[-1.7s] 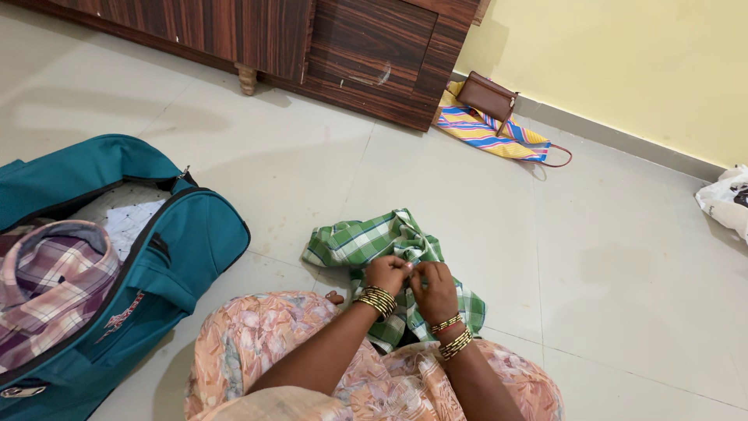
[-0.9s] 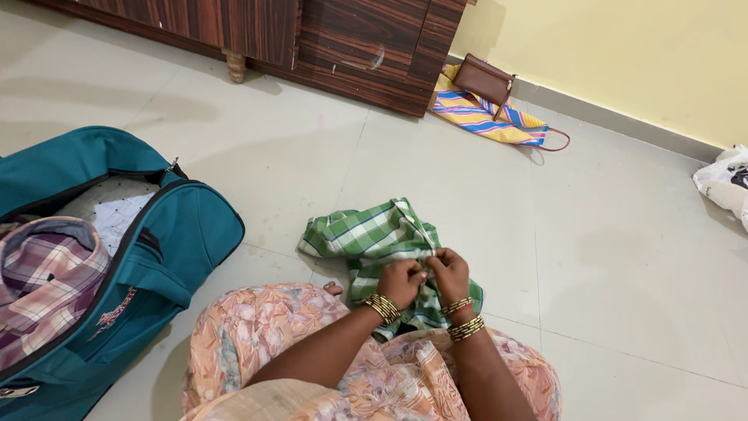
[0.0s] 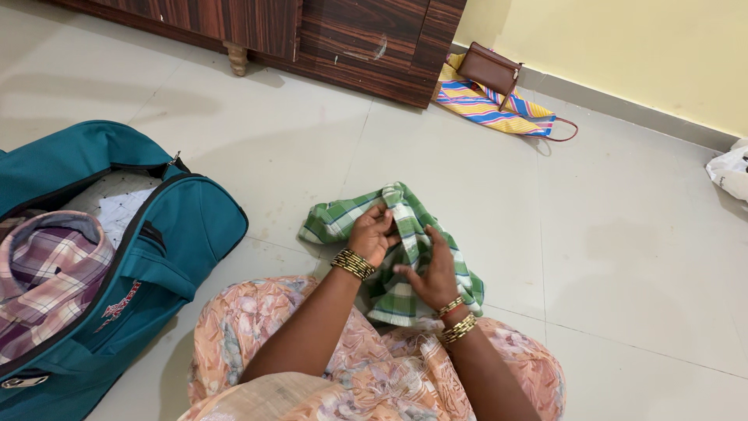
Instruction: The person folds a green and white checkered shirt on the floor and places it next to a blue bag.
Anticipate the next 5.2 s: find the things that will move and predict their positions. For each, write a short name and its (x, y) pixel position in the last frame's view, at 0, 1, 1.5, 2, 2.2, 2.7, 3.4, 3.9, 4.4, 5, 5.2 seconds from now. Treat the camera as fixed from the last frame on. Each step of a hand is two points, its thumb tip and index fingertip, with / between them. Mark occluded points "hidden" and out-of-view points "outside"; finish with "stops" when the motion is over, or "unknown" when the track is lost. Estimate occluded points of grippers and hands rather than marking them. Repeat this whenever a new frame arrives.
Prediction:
green and white checkered shirt: (401, 248) (406, 240) (404, 240) (404, 240) (403, 240) (403, 239) (400, 241) (381, 251) (377, 267) (391, 265) (393, 254)
left hand: (390, 212)/(395, 204) (415, 241)/(413, 246) (413, 247)/(411, 239) (413, 244)/(411, 236) (417, 247)/(416, 239) (415, 245)/(410, 232) (409, 246)/(407, 230) (412, 234)/(396, 215) (398, 226)/(399, 236) (410, 192)/(408, 205) (414, 188)/(412, 193)
right hand: (398, 272)/(429, 229) (433, 249)/(440, 237) (437, 244)/(440, 241) (433, 249)/(433, 242) (429, 250)/(431, 239) (429, 253)/(437, 237) (421, 251)/(437, 232) (417, 237)/(440, 219) (395, 230)/(411, 200) (411, 200)/(431, 172) (423, 188)/(447, 173)

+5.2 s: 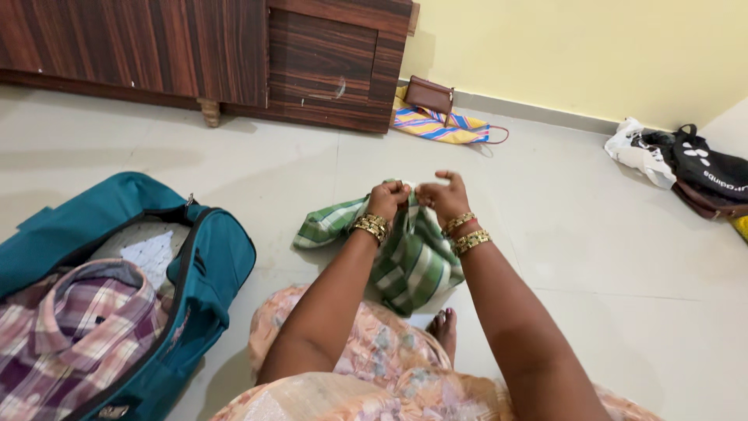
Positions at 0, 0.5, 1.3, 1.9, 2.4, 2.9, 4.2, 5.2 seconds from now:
green and white checkered shirt: (401, 246) (381, 230) (391, 235) (391, 235) (391, 233) (391, 231) (392, 232) (390, 238)
left hand: (411, 187)/(410, 191) (373, 192)/(373, 194) (389, 225)/(388, 223) (405, 230)/(402, 233) (408, 230)/(406, 232) (405, 232)/(403, 229) (406, 229)/(401, 225) (399, 233)/(389, 224)
right hand: (424, 182)/(439, 169) (387, 223)/(397, 209) (419, 217)/(419, 213) (412, 231)/(412, 225) (414, 229)/(421, 215) (420, 225)/(438, 211) (416, 230)/(432, 219) (406, 232)/(426, 215)

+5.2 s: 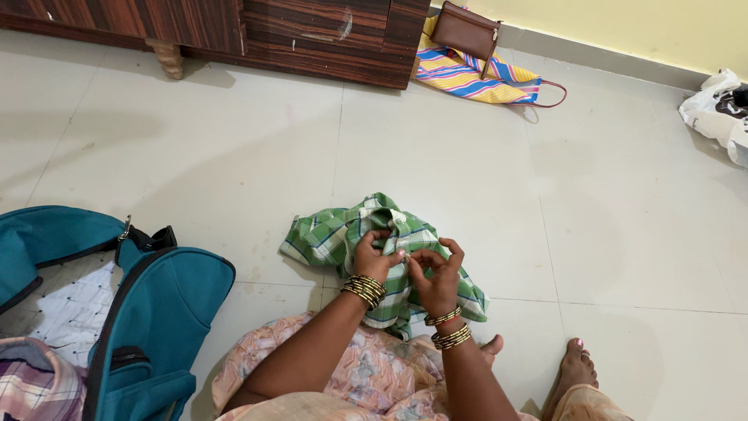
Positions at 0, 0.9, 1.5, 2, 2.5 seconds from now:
green and white checkered shirt: (390, 262) (387, 263) (380, 279) (433, 265) (360, 268)
left hand: (403, 252)/(389, 235) (400, 316)/(391, 311) (338, 224)/(336, 219) (297, 214)/(306, 211) (346, 186)/(357, 185)
right hand: (411, 261)/(441, 241) (422, 321)/(412, 317) (415, 262)/(417, 247) (583, 198)/(577, 196) (395, 250)/(403, 208)

